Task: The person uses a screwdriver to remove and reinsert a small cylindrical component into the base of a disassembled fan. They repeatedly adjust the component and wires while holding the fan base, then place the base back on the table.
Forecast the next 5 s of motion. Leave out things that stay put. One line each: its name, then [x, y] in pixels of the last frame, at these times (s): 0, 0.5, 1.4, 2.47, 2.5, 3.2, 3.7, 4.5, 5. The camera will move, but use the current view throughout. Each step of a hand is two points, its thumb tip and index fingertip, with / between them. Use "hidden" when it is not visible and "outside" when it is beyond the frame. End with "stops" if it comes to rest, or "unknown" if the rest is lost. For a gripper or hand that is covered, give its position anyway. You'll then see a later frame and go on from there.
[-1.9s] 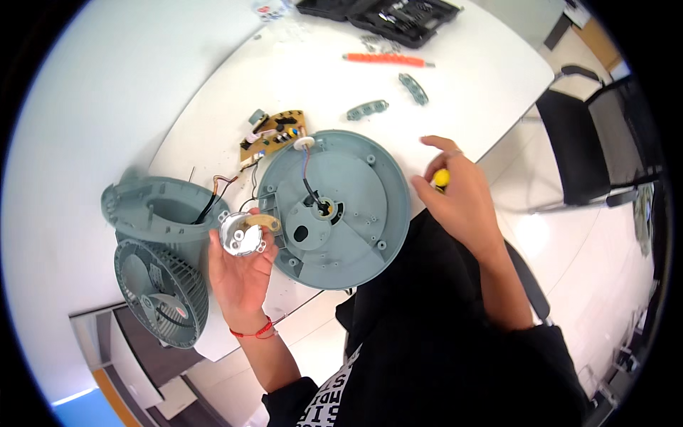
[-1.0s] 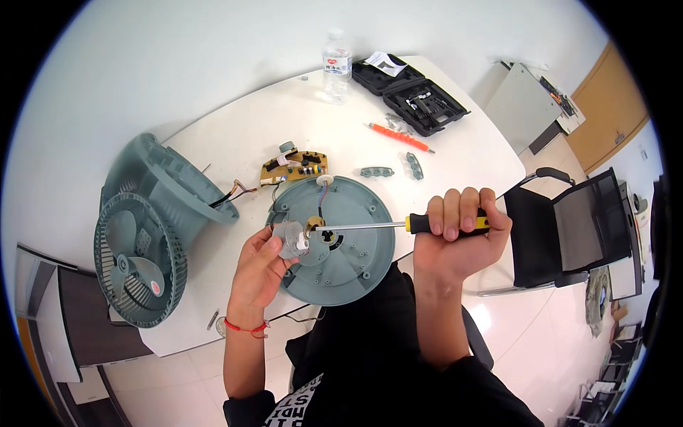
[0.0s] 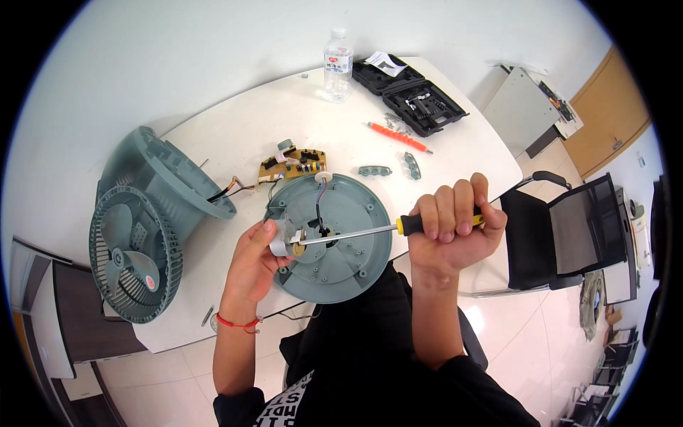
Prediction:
black and yellow screwdriver: [408, 224] [462, 235] [385, 244] [392, 252] [391, 251] [392, 252] [392, 257] stops
small silver cylindrical motor: [283, 239] [268, 231] [281, 240] [272, 241] [273, 241] [275, 238] [287, 234] [283, 236] [278, 241]
left hand: [267, 219]/[287, 225] [285, 223]/[262, 234] [290, 243]/[276, 234] [283, 249]/[264, 238] [283, 250]/[265, 236] [277, 256]/[273, 223] [297, 243]/[276, 229] [291, 233]/[270, 232] [283, 255]/[273, 227]
right hand: [488, 198]/[482, 207] [432, 219]/[446, 217] [381, 245]/[384, 234] [382, 252]/[389, 245] [382, 252]/[389, 245] [382, 253]/[388, 246] [382, 257]/[386, 252] [383, 262]/[387, 257] [384, 264]/[387, 260]

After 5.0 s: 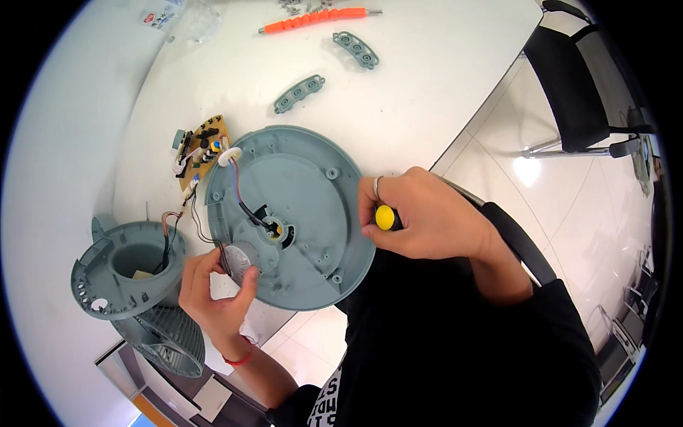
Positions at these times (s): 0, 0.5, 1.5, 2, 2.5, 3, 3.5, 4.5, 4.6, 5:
black and yellow screwdriver: [386, 218] [407, 232] [413, 222] [444, 198] [353, 170] [267, 151] [297, 92] [260, 125] [259, 122] [298, 126]
small silver cylindrical motor: [237, 260] [243, 266] [240, 262] [237, 263] [245, 264] [254, 274] stops
left hand: [253, 269]/[221, 252] [265, 277]/[227, 258] [271, 287]/[235, 272] [269, 287]/[240, 269] [267, 293]/[244, 268] [294, 295]/[258, 273] [300, 292]/[257, 268] [296, 297]/[254, 276] [295, 295]/[254, 275] [293, 293]/[252, 267]
right hand: [375, 231]/[378, 221] [382, 245]/[384, 231] [390, 233]/[378, 218] [422, 226]/[427, 195] unknown

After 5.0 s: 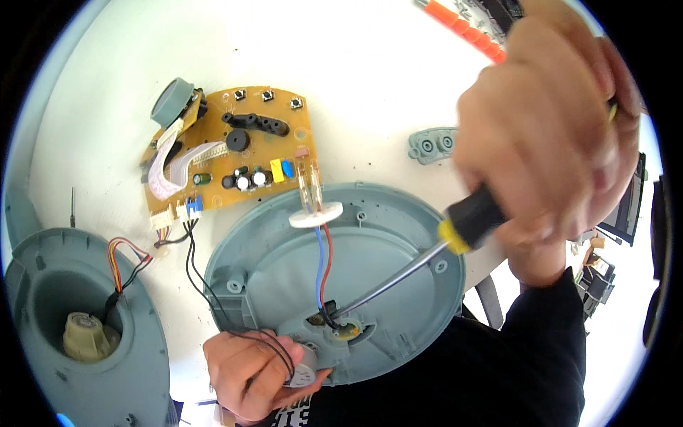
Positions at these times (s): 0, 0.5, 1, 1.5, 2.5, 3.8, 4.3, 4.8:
black and yellow screwdriver: [467, 222] [496, 295] [479, 283] [497, 272] [468, 313] [484, 312] [473, 316] [473, 303]
small silver cylindrical motor: [301, 366] [268, 376] [268, 376] [268, 376] [268, 376] [268, 376] [268, 376] hidden
large round grey-green fan base plate: [336, 288] [336, 288] [333, 279] [342, 270] [321, 332] [350, 261] [308, 242] [347, 295]
smaller grey-green base disc with power cord: hidden hidden hidden hidden hidden [301, 358] [300, 376] [331, 378]
left hand: [320, 363]/[288, 350] [263, 379]/[250, 373] [324, 354]/[289, 343] [335, 338]/[329, 334] [299, 399]/[294, 379] [301, 376]/[303, 355] [281, 369]/[263, 365] [248, 389]/[200, 350]

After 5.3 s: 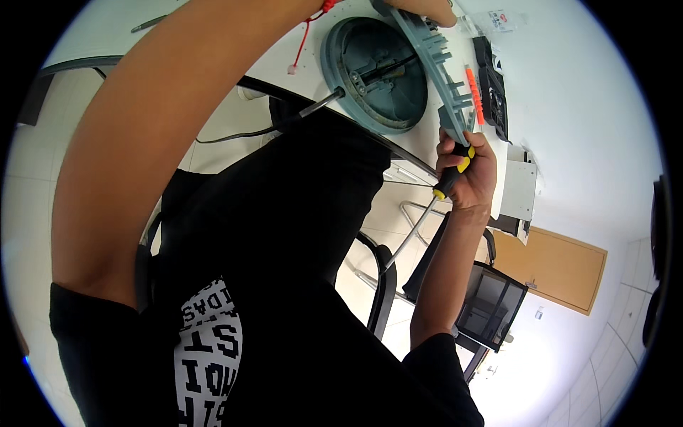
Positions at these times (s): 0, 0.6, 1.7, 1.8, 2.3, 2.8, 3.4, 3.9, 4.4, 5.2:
black and yellow screwdriver: [442, 189] [422, 185] [422, 182] [420, 181] [434, 180] [460, 161] [452, 149] [456, 154] [456, 155] [478, 166]
small silver cylindrical motor: hidden [392, 5] outside outside outside outside [389, 30] [408, 25] [410, 25] [355, 33]
large round grey-green fan base plate: [435, 66] [390, 65] [411, 68] [408, 68] [407, 71] [434, 67] [447, 42] [457, 45] [467, 44] [477, 69]
left hand: [441, 14]/outside [395, 7]/outside outside outside outside outside [412, 38]/[380, 5] [421, 35]/[411, 13] [422, 32]/[413, 14] [375, 37]/[381, 20]
right hand: [468, 132]/[445, 119] [453, 128]/[442, 127] [453, 129]/[446, 134] [453, 129]/[446, 134] [473, 133]/[469, 140] [499, 115]/[492, 125] [499, 104]/[481, 87] [499, 104]/[478, 101] [499, 100]/[488, 105] [503, 111]/[488, 118]

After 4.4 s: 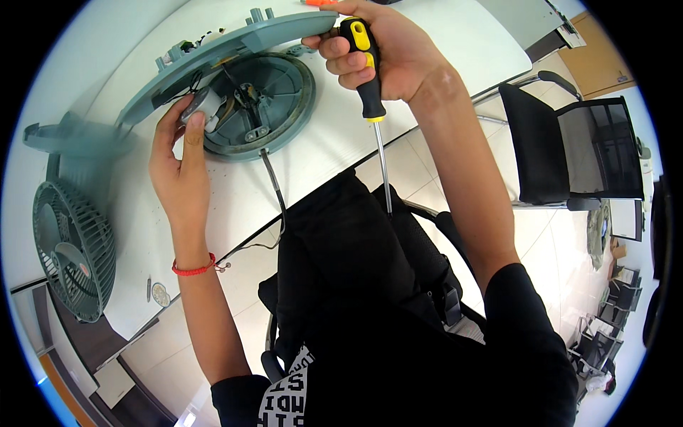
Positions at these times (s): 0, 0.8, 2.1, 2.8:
black and yellow screwdriver: [374, 111] [380, 118] [375, 138] [398, 157]
small silver cylindrical motor: [203, 107] [205, 150] [128, 166] [156, 120]
large round grey-green fan base plate: [222, 56] [240, 72] [228, 78] [267, 119]
left hand: [202, 114]/[191, 100] [206, 151]/[197, 130] [105, 177]/[122, 158] [134, 128]/[138, 119]
right hand: [328, 6]/[321, 37] [333, 19]/[328, 57] [340, 33]/[351, 65] [376, 92]/[371, 120]

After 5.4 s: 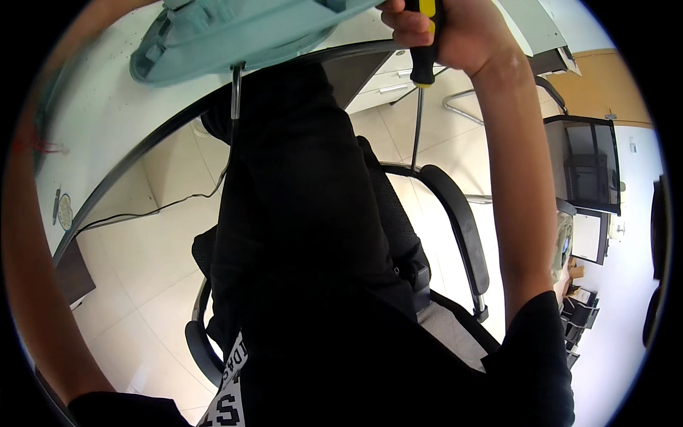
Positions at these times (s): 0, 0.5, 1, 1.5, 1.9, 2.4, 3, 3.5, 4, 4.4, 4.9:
black and yellow screwdriver: [423, 75] [424, 109] [428, 92] [406, 133] [423, 169] [383, 97] [360, 59] [336, 41] [372, 40] [406, 19] hidden
small silver cylindrical motor: hidden outside hidden hidden hidden hidden hidden hidden outside outside [186, 4]
large round grey-green fan base plate: [245, 27] [276, 10] outside outside outside outside outside outside outside outside outside
smaller grey-green base disc with power cord: [261, 56] [261, 56] [261, 56] [217, 31] [223, 42] [245, 40] [265, 39] [278, 42] [295, 85] hidden hidden
left hand: outside [194, 110]/outside [189, 6]/outside outside unknown
right hand: outside [398, 8]/[366, 40] outside/[346, 17] [312, 42]/[314, 63] [312, 31]/[328, 62] outside/[326, 31] outside outside outside [379, 10]/[379, 27] outside/[354, 23]

